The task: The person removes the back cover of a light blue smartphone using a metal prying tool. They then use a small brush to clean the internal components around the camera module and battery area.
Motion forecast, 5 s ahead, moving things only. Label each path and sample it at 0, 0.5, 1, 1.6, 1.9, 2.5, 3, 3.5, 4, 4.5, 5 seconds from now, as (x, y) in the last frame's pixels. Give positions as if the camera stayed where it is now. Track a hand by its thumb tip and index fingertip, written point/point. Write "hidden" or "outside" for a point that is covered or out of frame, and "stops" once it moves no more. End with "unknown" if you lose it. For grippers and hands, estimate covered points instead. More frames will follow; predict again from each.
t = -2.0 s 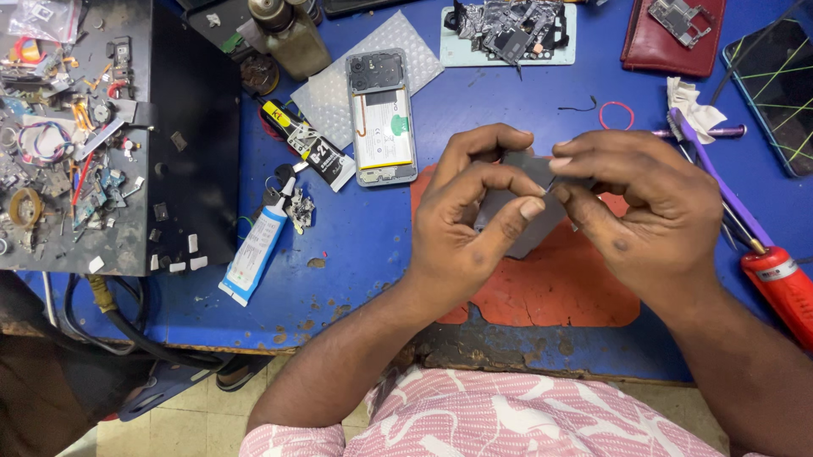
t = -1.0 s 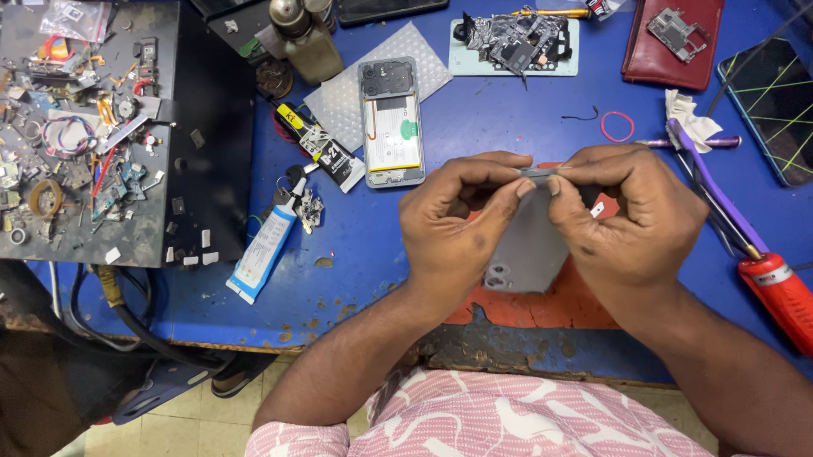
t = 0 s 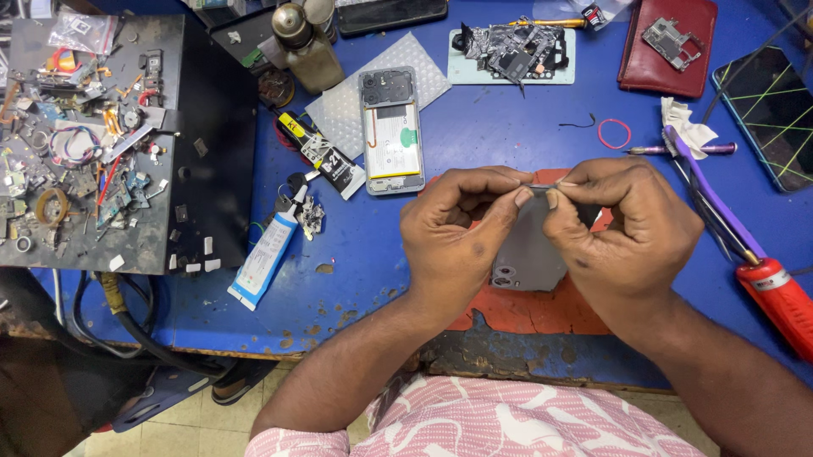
light blue phone back cover with gray inner side: (532, 241) (532, 242) (534, 243) (540, 249) (553, 256) (554, 253) (535, 266) (529, 285) (528, 286) stops
left hand: (519, 195)/(512, 183) (520, 197)/(500, 182) (519, 207)/(478, 192) (524, 214)/(484, 185) (532, 221)/(505, 164) (541, 215)/(543, 193) (544, 228)/(541, 217) (554, 243)/(544, 238) stops
right hand: (551, 188)/(581, 203) (551, 192)/(583, 202) (558, 197)/(586, 205) (568, 205)/(570, 201) (579, 206)/(583, 204) (587, 201)/(586, 199) (600, 203)/(584, 185) (574, 211)/(580, 203) (573, 213)/(572, 200) (575, 212)/(575, 198) (561, 214)/(574, 206)

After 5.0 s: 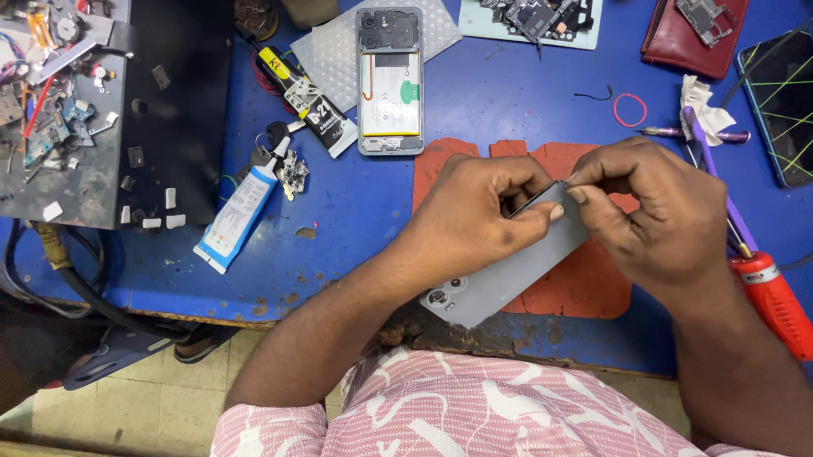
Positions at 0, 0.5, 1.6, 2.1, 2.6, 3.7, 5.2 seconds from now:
light blue phone back cover with gray inner side: (520, 261) (515, 263) (522, 258) (517, 258) (524, 257) (538, 230) (639, 74)
left hand: (556, 212)/(547, 209) (552, 217)/(544, 213) (555, 214)/(543, 210) (552, 213)/(542, 206) (557, 227)/(549, 213) (539, 165)/(545, 164) (539, 178)/(533, 190)
right hand: (569, 183)/(585, 174) (575, 187)/(585, 176) (572, 181)/(581, 169) (572, 182)/(579, 167) (576, 196)/(581, 188) (581, 189)/(578, 163) (616, 188)/(625, 207)

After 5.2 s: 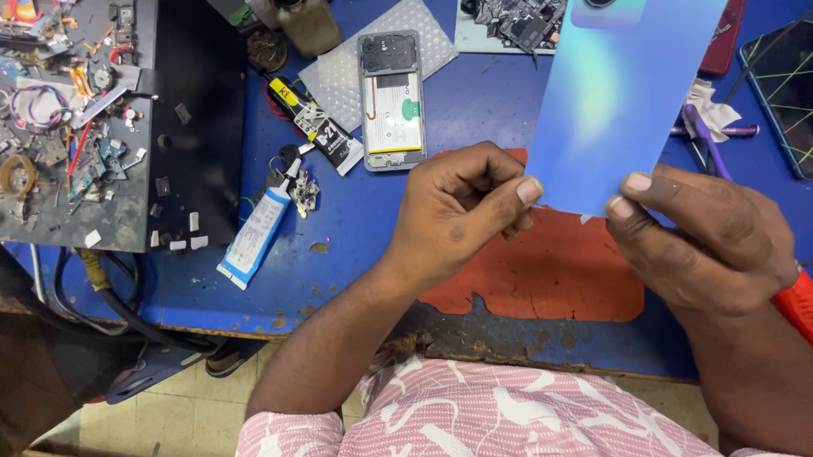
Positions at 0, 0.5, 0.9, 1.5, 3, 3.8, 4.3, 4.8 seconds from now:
light blue phone back cover with gray inner side: (617, 86) (608, 84) (603, 82) (596, 79) (605, 80) (595, 80) (635, 72) (524, 45)
opened smartphone with exposed battery: (391, 100) (391, 100) (391, 100) (391, 100) (391, 100) (391, 100) (391, 100) (370, 98)
left hand: (529, 188)/(526, 199) (530, 179)/(524, 198) (526, 176)/(524, 198) (535, 170)/(528, 186) (539, 187)/(539, 178) (535, 176)/(531, 180) (475, 129)/(445, 95) (395, 120)/(335, 48)
right hand: (608, 194)/(616, 212) (613, 177)/(626, 202) (612, 178)/(620, 197) (573, 181)/(571, 167) (583, 171)/(582, 171) (573, 170)/(571, 157) (644, 136)/(646, 132) (575, 80)/(573, 66)

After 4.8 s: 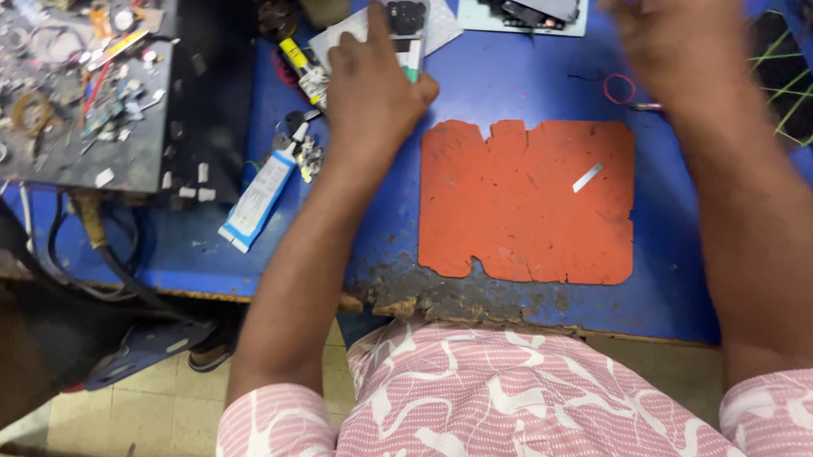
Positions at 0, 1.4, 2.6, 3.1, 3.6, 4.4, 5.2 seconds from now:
opened smartphone with exposed battery: (399, 51) (545, 199) (516, 224) (515, 223) (526, 216) (518, 217) (519, 219)
small yellow screwdriver: hidden hidden (623, 197) (610, 196) (595, 195) (592, 189) (594, 188)
left hand: (422, 76)/outside (489, 230)/(499, 174) (487, 269)/(495, 188) (489, 272)/(493, 188) (503, 224)/(524, 146) (527, 176)/(538, 167) (532, 192)/(541, 182)

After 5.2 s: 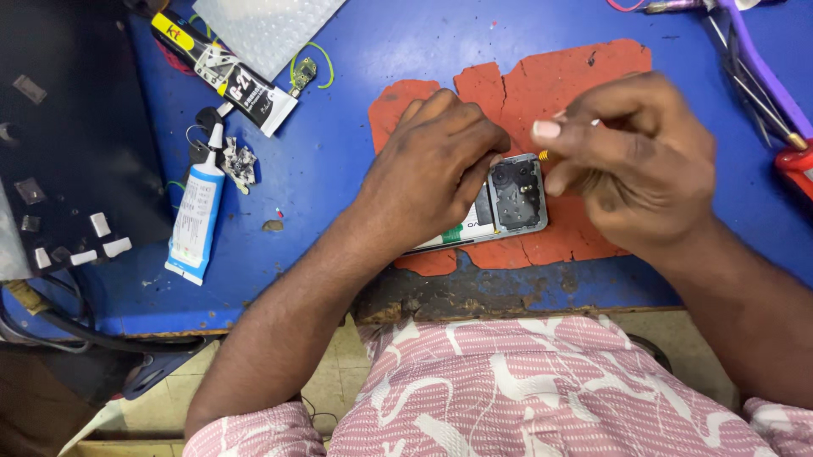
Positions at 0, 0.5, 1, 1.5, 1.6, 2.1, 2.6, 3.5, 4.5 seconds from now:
opened smartphone with exposed battery: (473, 206) (472, 205) (471, 206) (471, 206) (471, 206) (471, 203) (472, 200) (451, 200) (453, 201)
small yellow screwdriver: (559, 155) (569, 157) (574, 164) (547, 185) (548, 182) (553, 162) (552, 164) (551, 167) (654, 159)
left hand: (490, 163)/(498, 150) (510, 168)/(512, 148) (473, 132)/(469, 119) (462, 125)/(459, 109) (462, 121)/(462, 107) (502, 167)/(510, 131) (502, 195)/(528, 122) (521, 190)/(527, 147) (534, 150)/(521, 141)
right hand: (600, 152)/(551, 129) (607, 158)/(572, 129) (596, 146)/(575, 122) (578, 183)/(543, 187) (566, 191)/(539, 185) (566, 161)/(546, 146) (571, 155)/(552, 139) (602, 157)/(565, 131) (650, 148)/(682, 119)

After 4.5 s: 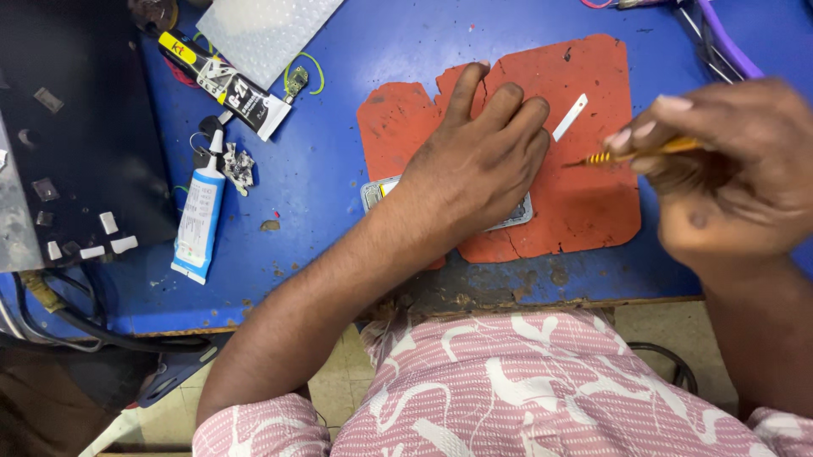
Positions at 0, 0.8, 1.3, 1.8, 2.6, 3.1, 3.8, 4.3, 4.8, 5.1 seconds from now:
small yellow screwdriver: (639, 152) hidden hidden hidden hidden (639, 185) (626, 195) (637, 190) (641, 189) (576, 211)
left hand: (525, 150)/(513, 142) (426, 99)/(422, 94) (439, 97)/(436, 88) (510, 222)/(518, 193) (537, 208)/(538, 186) (542, 196)/(524, 194) (535, 202)/(529, 193) (542, 200)/(527, 194) (542, 201)/(532, 191) (442, 124)/(449, 102)
right hand: (635, 142)/(662, 111) (551, 215)/(548, 211) (561, 228)/(535, 232) (569, 211)/(544, 213) (580, 210)/(549, 213) (661, 180)/(690, 155) (633, 181)/(662, 169) (658, 183)/(684, 171) (659, 184)/(688, 168) (616, 191)/(607, 186)

